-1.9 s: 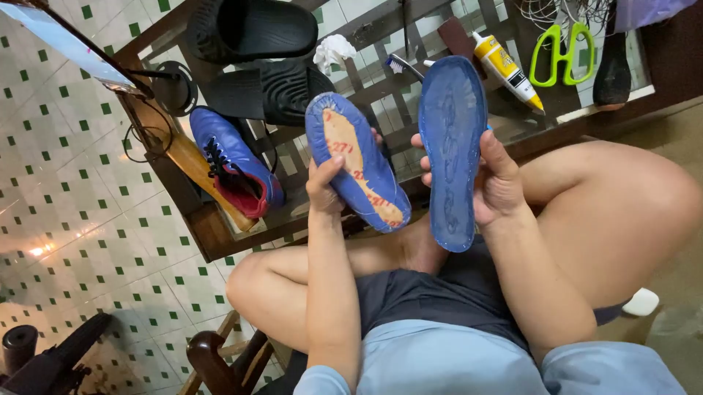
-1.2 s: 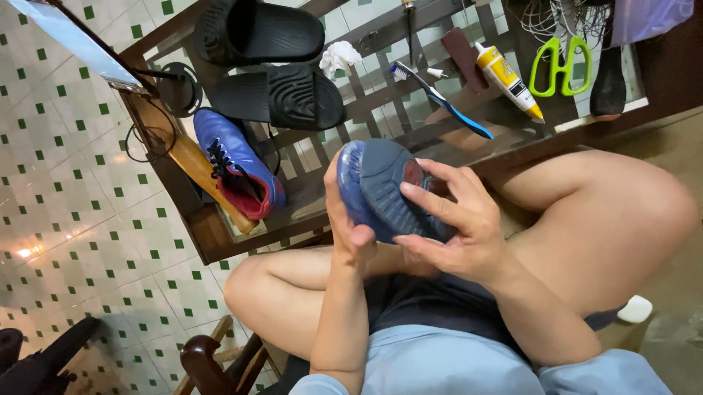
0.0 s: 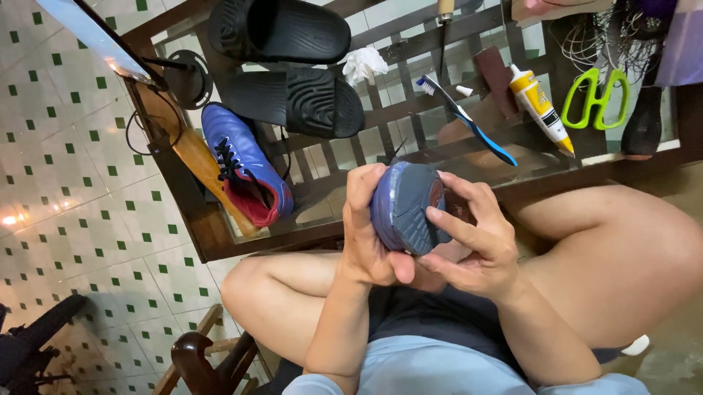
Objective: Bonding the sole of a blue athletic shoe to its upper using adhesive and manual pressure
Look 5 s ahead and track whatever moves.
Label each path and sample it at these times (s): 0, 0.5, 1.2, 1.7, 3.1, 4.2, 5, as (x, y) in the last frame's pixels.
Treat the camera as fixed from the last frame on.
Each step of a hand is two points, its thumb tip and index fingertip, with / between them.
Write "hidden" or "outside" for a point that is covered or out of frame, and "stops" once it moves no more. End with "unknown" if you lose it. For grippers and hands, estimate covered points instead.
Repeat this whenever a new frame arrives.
blue athletic shoe upper: (384, 206) (390, 210) (400, 210) (398, 210) (368, 181) (374, 209) (389, 203)
dark blue rubber sole: (416, 206) (418, 209) (415, 214) (412, 213) (364, 219) (388, 274) (380, 227)
left hand: (412, 290)/(383, 164) (421, 292)/(393, 170) (448, 258)/(406, 174) (421, 230)/(405, 180) (256, 228)/(257, 203) (313, 203)/(292, 150) (298, 197)/(291, 155)
right hand: (413, 253)/(425, 213) (414, 254)/(419, 213) (408, 247)/(416, 218) (403, 246)/(414, 222) (426, 226)/(452, 160) (409, 266)/(448, 234) (424, 268)/(479, 227)

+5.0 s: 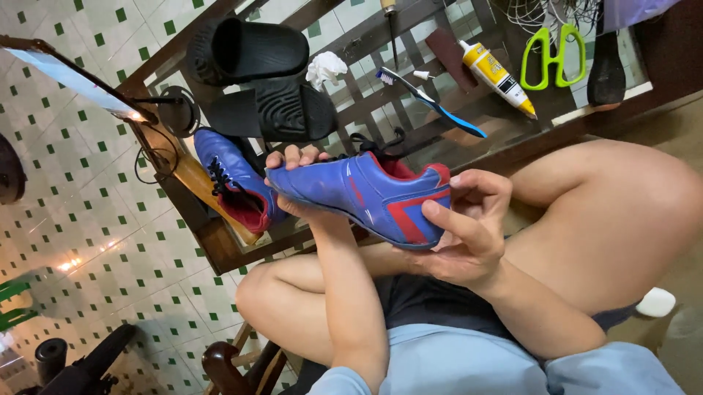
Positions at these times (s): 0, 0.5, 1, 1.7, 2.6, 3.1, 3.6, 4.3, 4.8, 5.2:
blue athletic shoe upper: (357, 195) (367, 193) (378, 183) (385, 182) (358, 167) stops
dark blue rubber sole: (351, 219) (362, 220) (372, 216) (375, 214) (387, 241) (391, 237) (397, 242) (398, 225) (409, 226) (411, 227)
left hand: (280, 202)/(269, 165) (275, 191)/(275, 167) (251, 207)/(265, 186) (299, 220)/(303, 195) (397, 246)/(375, 224) (394, 235)/(377, 225) (402, 233)/(385, 236) (416, 226)/(389, 206) (408, 235)/(394, 215) (411, 236)/(399, 214)
right hand: (390, 251)/(428, 205) (398, 250)/(439, 205) (428, 236)/(472, 122) (423, 219)/(430, 138) (389, 216)/(382, 205) (395, 219)/(380, 209) (398, 242)/(387, 222) (437, 220)/(414, 200) (419, 242)/(402, 205) (424, 234)/(405, 204)

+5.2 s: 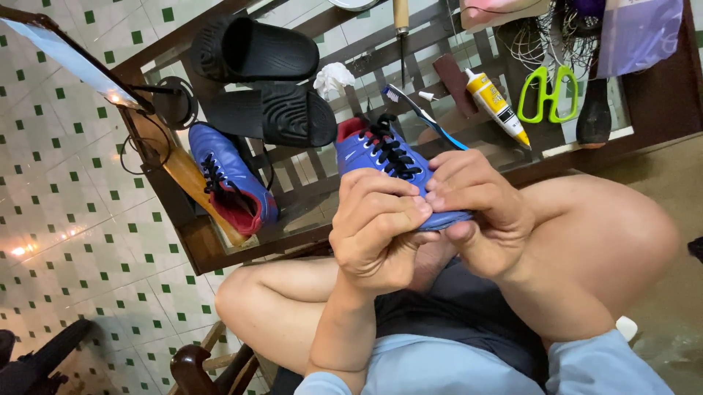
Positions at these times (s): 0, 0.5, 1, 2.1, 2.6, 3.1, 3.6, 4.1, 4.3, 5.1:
blue athletic shoe upper: (393, 167) (398, 167) (402, 185) (396, 195) (382, 192) (381, 180) (336, 190) (366, 186) (368, 184) (388, 189)
dark blue rubber sole: (442, 226) (442, 231) (424, 222) (418, 221) (426, 229) (387, 216) (348, 224) (365, 219) (367, 217) (392, 216)
left hand: (447, 233)/(433, 212) (452, 237)/(440, 214) (434, 237)/(419, 204) (408, 215)/(403, 210) (426, 221)/(420, 213) (317, 236)/(223, 191) (359, 254)/(365, 177) (399, 224)/(372, 199) (404, 220)/(382, 198) (392, 229)/(362, 168)
right hand: (453, 234)/(431, 205) (445, 233)/(434, 212) (473, 218)/(457, 199) (461, 218)/(459, 195) (439, 228)/(447, 209) (493, 208)/(492, 190) (455, 223)/(443, 202) (422, 221)/(433, 208) (428, 216)/(443, 210) (435, 212)/(442, 204)

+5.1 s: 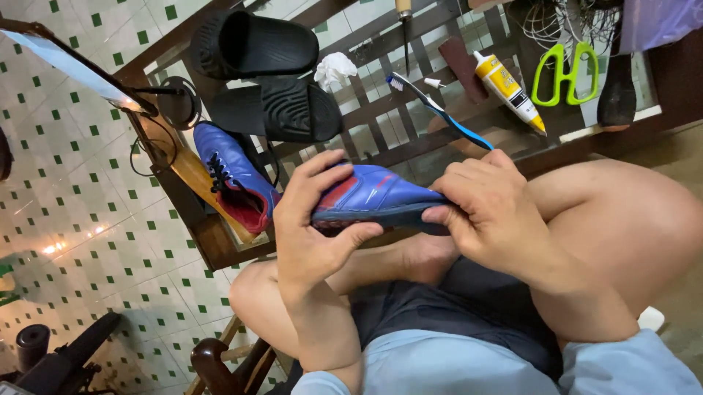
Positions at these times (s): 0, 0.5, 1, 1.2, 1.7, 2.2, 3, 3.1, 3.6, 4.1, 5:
blue athletic shoe upper: (379, 190) (390, 195) (398, 195) (400, 197) (384, 200) (392, 203) (380, 204) (380, 204) (394, 202) (408, 212) (414, 209)
dark blue rubber sole: (384, 217) (395, 219) (404, 221) (406, 221) (407, 230) (412, 250) (403, 244) (403, 244) (400, 244) (414, 256) (422, 244)
left hand: (384, 231)/(350, 169) (391, 229)/(367, 189) (391, 234)/(376, 195) (394, 235)/(380, 200) (404, 248)/(335, 190) (434, 258)/(342, 197) (408, 261)/(312, 208) (401, 266)/(312, 220) (418, 245)/(319, 156) (419, 259)/(372, 183) (422, 256)/(395, 232)
right hand: (430, 212)/(437, 203) (438, 218)/(445, 208) (451, 213)/(454, 202) (457, 211)/(453, 200) (428, 186)/(431, 177) (412, 166)/(414, 162) (417, 173)/(410, 169) (422, 172)/(413, 171) (468, 193)/(451, 174) (495, 201)/(471, 187) (483, 201)/(467, 185)

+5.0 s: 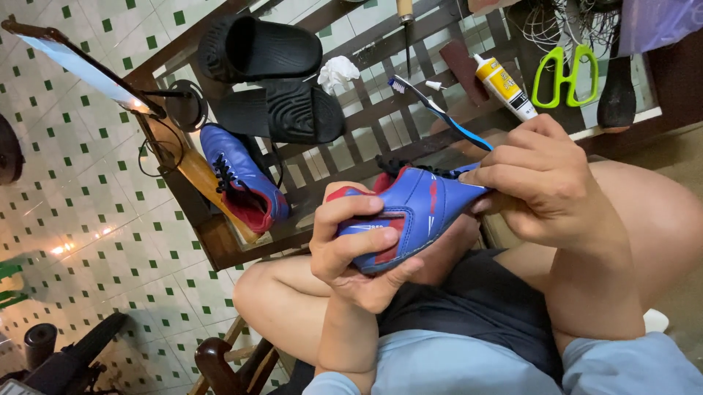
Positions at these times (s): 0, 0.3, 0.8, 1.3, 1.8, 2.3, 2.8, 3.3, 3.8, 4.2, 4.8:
blue athletic shoe upper: (415, 211) (418, 208) (417, 214) (415, 215) (412, 206) (400, 210) (384, 200) (387, 202) (396, 200) (411, 222) (411, 228)
dark blue rubber sole: (423, 246) (423, 248) (421, 256) (417, 256) (425, 248) (428, 247) (412, 227) (419, 233) (428, 212) (442, 205) (439, 223)
left hand: (422, 258)/(395, 233) (427, 264)/(402, 235) (425, 267)/(401, 249) (421, 290)/(372, 208) (421, 245)/(364, 193) (439, 250)/(339, 192) (427, 227)/(381, 212) (433, 236)/(394, 223) (454, 231)/(404, 185) (443, 227)/(387, 154) (404, 206)/(371, 153)
right hand: (484, 203)/(468, 187) (484, 206)/(471, 188) (480, 212)/(469, 194) (490, 208)/(474, 185) (493, 181)/(468, 169) (426, 185)/(424, 183) (402, 210)/(384, 171) (397, 205)/(382, 181) (441, 218)/(406, 165) (451, 169)/(405, 153) (431, 171)/(417, 118)

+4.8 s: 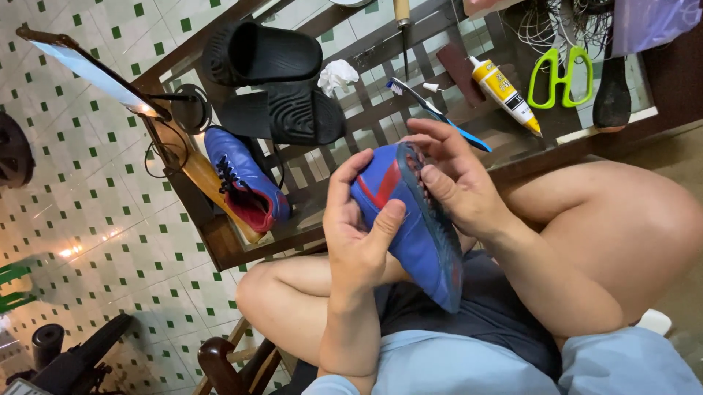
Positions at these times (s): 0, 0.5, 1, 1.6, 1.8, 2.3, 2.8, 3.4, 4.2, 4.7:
blue athletic shoe upper: (406, 225) (409, 239) (402, 236) (400, 243) (401, 242) (406, 205) (410, 206) (425, 221) (440, 230) (448, 246)
dark blue rubber sole: (434, 219) (437, 235) (435, 236) (437, 249) (438, 248) (411, 177) (406, 171) (413, 185) (445, 181) (451, 190)
left hand: (399, 202)/(367, 152) (402, 209)/(360, 175) (387, 201)/(352, 184) (382, 189)/(356, 173) (385, 185)/(359, 171) (393, 203)/(356, 190) (389, 223)/(362, 215) (427, 288)/(380, 220) (423, 259)/(404, 221) (430, 280)/(413, 251)
right hand: (426, 169)/(413, 117) (428, 213)/(415, 180) (415, 205)/(398, 185) (421, 228)/(401, 164) (417, 230)/(402, 163) (432, 228)/(412, 171) (409, 230)/(420, 170) (420, 212)/(431, 170) (415, 229)/(416, 199) (430, 241)/(425, 222)

